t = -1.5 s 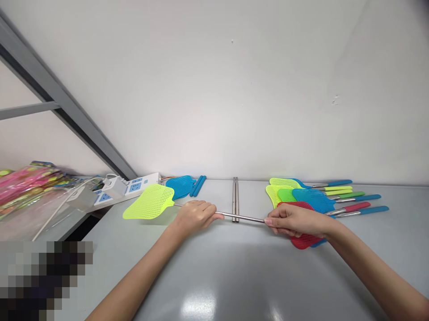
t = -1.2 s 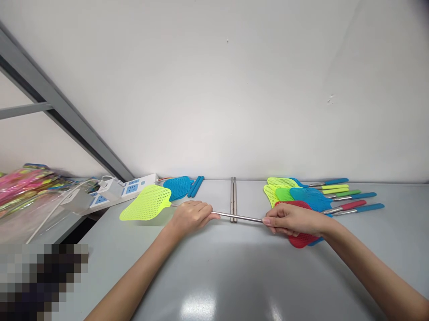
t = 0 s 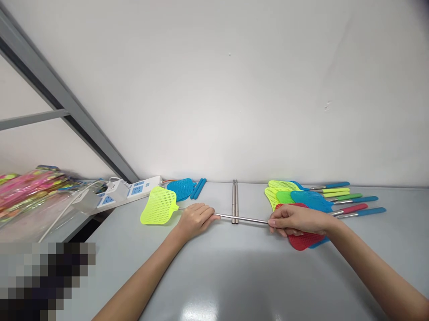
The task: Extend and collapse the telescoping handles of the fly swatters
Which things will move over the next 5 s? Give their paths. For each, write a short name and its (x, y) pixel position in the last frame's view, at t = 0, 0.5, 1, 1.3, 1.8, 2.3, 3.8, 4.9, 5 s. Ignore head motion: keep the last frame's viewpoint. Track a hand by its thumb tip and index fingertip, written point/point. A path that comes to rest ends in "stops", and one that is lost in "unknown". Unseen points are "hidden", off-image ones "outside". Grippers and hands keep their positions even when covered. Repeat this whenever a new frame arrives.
neon yellow fly swatter with telescoping metal handle: (223, 216) (225, 212) (211, 221) (208, 221) (207, 217) (204, 218) (203, 224) (200, 223) (199, 222)
left hand: (217, 216)/(211, 217) (218, 214)/(220, 211) (249, 234)/(249, 228) (247, 232)/(240, 232) (246, 231)/(236, 231) (244, 230)/(233, 230) (248, 237)/(235, 237) (241, 231)/(227, 233) (240, 231)/(226, 233)
right hand: (272, 223)/(277, 236) (273, 220)/(278, 231) (256, 231)/(261, 244) (251, 230)/(268, 242) (252, 228)/(271, 242) (252, 228)/(273, 240) (248, 233)/(257, 246) (251, 232)/(266, 244) (251, 232)/(267, 243)

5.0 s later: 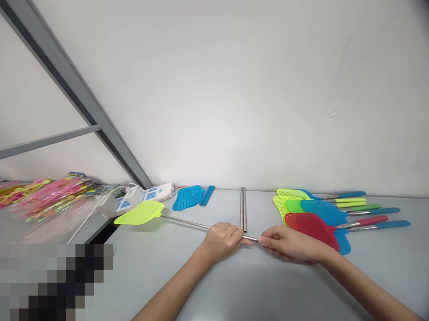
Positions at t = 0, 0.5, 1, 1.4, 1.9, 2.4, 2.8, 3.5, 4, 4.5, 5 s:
left hand: (249, 239)/(235, 240) (248, 237)/(235, 239) (249, 239)/(234, 238) (249, 239)/(235, 237) (250, 238)/(235, 237) (249, 238)/(235, 237) (250, 237)/(235, 236) (245, 238)/(231, 235) (241, 238)/(226, 236) (232, 242)/(219, 241) (227, 241)/(214, 241)
right hand: (260, 240)/(277, 253) (263, 239)/(279, 251) (265, 238)/(279, 250) (266, 238)/(281, 250) (267, 239)/(281, 250) (268, 239)/(282, 251) (267, 239)/(281, 251) (267, 238)/(282, 249) (268, 241)/(283, 252) (264, 247)/(280, 258) (266, 250)/(282, 258)

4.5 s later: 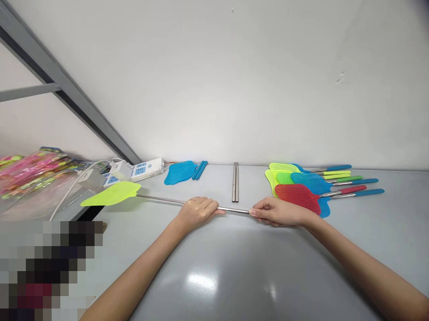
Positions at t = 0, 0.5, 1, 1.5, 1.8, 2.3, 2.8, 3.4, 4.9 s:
neon yellow fly swatter with telescoping metal handle: (198, 205) (197, 205) (199, 205) (202, 205) (205, 206) (212, 204) (216, 214) (227, 216) (222, 209)
left hand: (222, 211)/(210, 211) (218, 210)/(205, 211) (213, 208)/(199, 210) (210, 209)/(196, 210) (209, 208)/(195, 210) (213, 207)/(203, 208) (236, 220)/(227, 220) (246, 222)/(236, 225) (232, 212)/(223, 215)
right hand: (252, 213)/(266, 222) (254, 216)/(268, 222) (253, 214)/(267, 222) (256, 214)/(269, 221) (258, 214)/(271, 221) (262, 211)/(269, 224) (256, 212)/(261, 228) (251, 220)/(258, 236) (255, 217)/(269, 227)

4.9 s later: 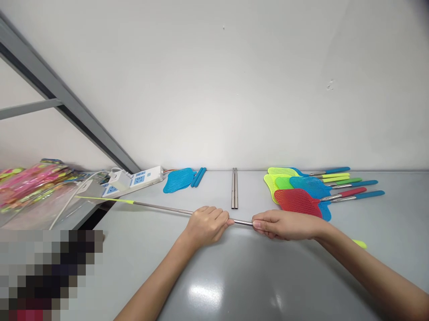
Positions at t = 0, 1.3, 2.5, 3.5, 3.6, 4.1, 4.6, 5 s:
neon yellow fly swatter with telescoping metal handle: (221, 218) (216, 217) (214, 215) (210, 223) (208, 222) (216, 226) (209, 227) (205, 225)
left hand: (231, 220)/(222, 224) (219, 216)/(213, 222) (224, 218)/(219, 219) (237, 229)/(242, 224) (238, 230)/(242, 224) (237, 231)/(235, 233) (236, 232)/(234, 234) (231, 233)/(229, 233)
right hand: (255, 226)/(269, 235) (257, 225)/(271, 235) (265, 222)/(267, 234) (253, 231)/(263, 243) (253, 229)/(262, 242) (245, 230)/(258, 242) (240, 231)/(251, 244) (231, 230)/(241, 241)

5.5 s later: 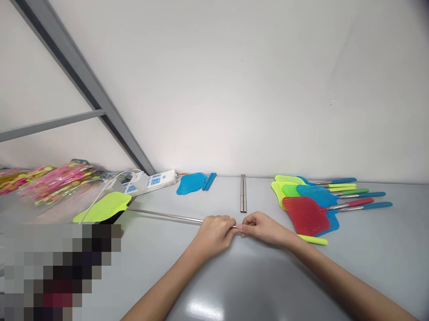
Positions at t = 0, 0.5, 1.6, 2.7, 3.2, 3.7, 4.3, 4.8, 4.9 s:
neon yellow fly swatter with telescoping metal handle: (202, 222) (202, 221) (210, 219) (210, 217) (210, 217) (204, 215) (204, 216) (200, 215) (200, 215)
left hand: (234, 228)/(230, 234) (240, 231)/(228, 236) (237, 227)/(223, 229) (230, 223)/(217, 227) (229, 222)/(215, 226) (231, 223)/(218, 225) stops
right hand: (238, 227)/(244, 239) (243, 226)/(252, 241) (253, 226)/(269, 239) (258, 226)/(272, 237) (259, 226)/(274, 238) (258, 224)/(274, 236) (257, 223)/(269, 237) (258, 223)/(266, 236) (258, 223)/(266, 236)

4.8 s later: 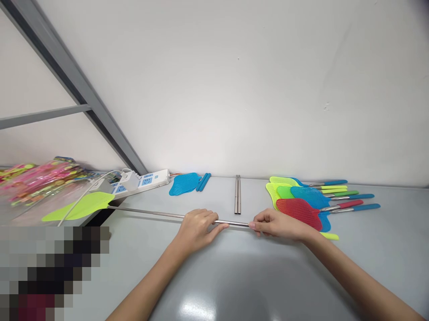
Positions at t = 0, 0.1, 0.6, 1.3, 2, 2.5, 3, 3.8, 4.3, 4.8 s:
neon yellow fly swatter with telescoping metal handle: (192, 218) (192, 218) (187, 217) (184, 219) stops
left hand: (225, 225)/(214, 227) (225, 225)/(214, 227) (224, 224)/(214, 225) (229, 228)/(221, 230) (231, 230)/(225, 231) (236, 233)/(229, 236) (236, 232)/(229, 234) (231, 226)/(225, 228) stops
right hand: (251, 226)/(260, 239) (252, 226)/(260, 239) (251, 226)/(258, 238) (247, 229)/(256, 240) (245, 231)/(253, 243) (243, 231)/(252, 247) (247, 231)/(249, 245) (259, 225)/(260, 236) stops

